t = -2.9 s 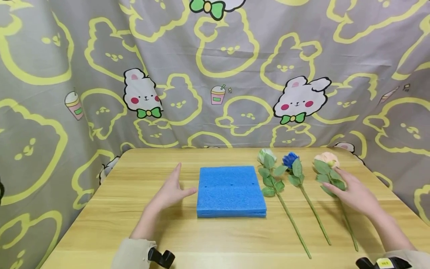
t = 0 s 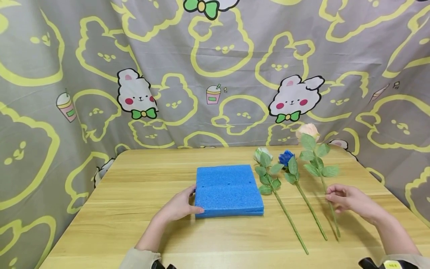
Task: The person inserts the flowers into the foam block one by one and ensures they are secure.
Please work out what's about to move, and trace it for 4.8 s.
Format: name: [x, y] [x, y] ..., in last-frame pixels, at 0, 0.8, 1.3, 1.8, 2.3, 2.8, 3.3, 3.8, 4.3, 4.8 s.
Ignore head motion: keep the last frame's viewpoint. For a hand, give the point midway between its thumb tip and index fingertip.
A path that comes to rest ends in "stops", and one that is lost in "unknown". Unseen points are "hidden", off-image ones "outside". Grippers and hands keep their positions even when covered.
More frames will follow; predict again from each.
peach artificial rose: [318, 167] [304, 150] [288, 141] [272, 138] [254, 135] [239, 133] [219, 131] [207, 130] [201, 132] [202, 134]
right hand: [330, 198] [307, 189] [290, 182] [276, 178] [256, 174] [238, 171] [217, 166] [205, 164] [200, 165] [201, 167]

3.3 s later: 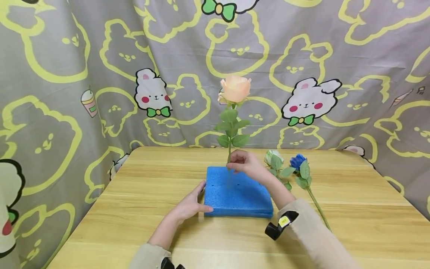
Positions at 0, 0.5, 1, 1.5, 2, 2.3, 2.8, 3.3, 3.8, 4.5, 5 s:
peach artificial rose: [231, 132] [220, 130] [214, 131] [215, 134] [213, 136] [211, 140] stops
right hand: [228, 165] [216, 163] [211, 164] [212, 166] [211, 169] [211, 173] [211, 175] [212, 175] [218, 173] [272, 175] [315, 179]

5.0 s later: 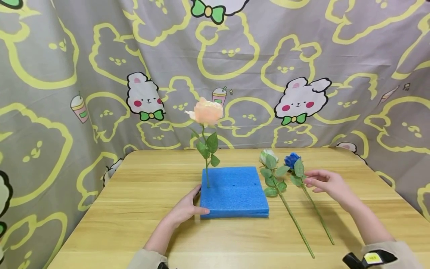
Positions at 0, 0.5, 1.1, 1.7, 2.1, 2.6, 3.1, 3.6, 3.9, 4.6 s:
blue artificial rose: [305, 190] [305, 190] [305, 190] [304, 190] [302, 188] [305, 186] [308, 177] [306, 172] [306, 166] [301, 156]
right hand: [308, 177] [315, 192] [314, 199] [312, 201] [313, 200] [315, 200] [315, 195] [313, 191] [311, 187] [301, 181]

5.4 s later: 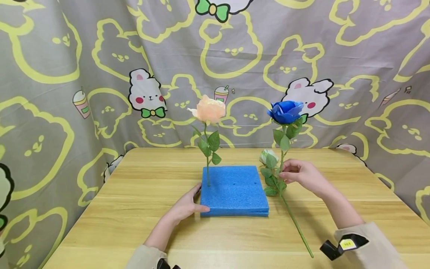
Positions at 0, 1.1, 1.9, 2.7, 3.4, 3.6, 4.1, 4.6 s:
blue artificial rose: [283, 149] [252, 142] [241, 138] [238, 141] [236, 144] [235, 146] stops
right hand: [281, 175] [250, 165] [237, 160] [235, 165] [234, 168] [233, 170] [233, 173] [234, 173]

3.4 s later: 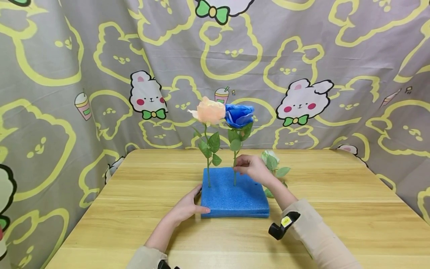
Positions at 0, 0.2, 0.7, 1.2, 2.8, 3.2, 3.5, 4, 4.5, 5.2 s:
right hand: [234, 169] [234, 171] [233, 174] [235, 174] [242, 170] [254, 167] [266, 165] [290, 171] [296, 184] [291, 199]

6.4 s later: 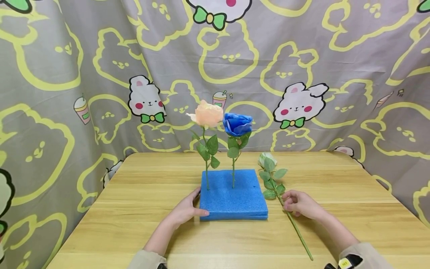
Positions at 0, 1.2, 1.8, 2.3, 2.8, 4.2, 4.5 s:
white-green artificial rose: [279, 197] [281, 194] [281, 188] [279, 181] [279, 173] [277, 152] [276, 147]
right hand: [284, 205] [287, 202] [289, 198] [289, 196] [289, 191] [284, 175] [281, 171]

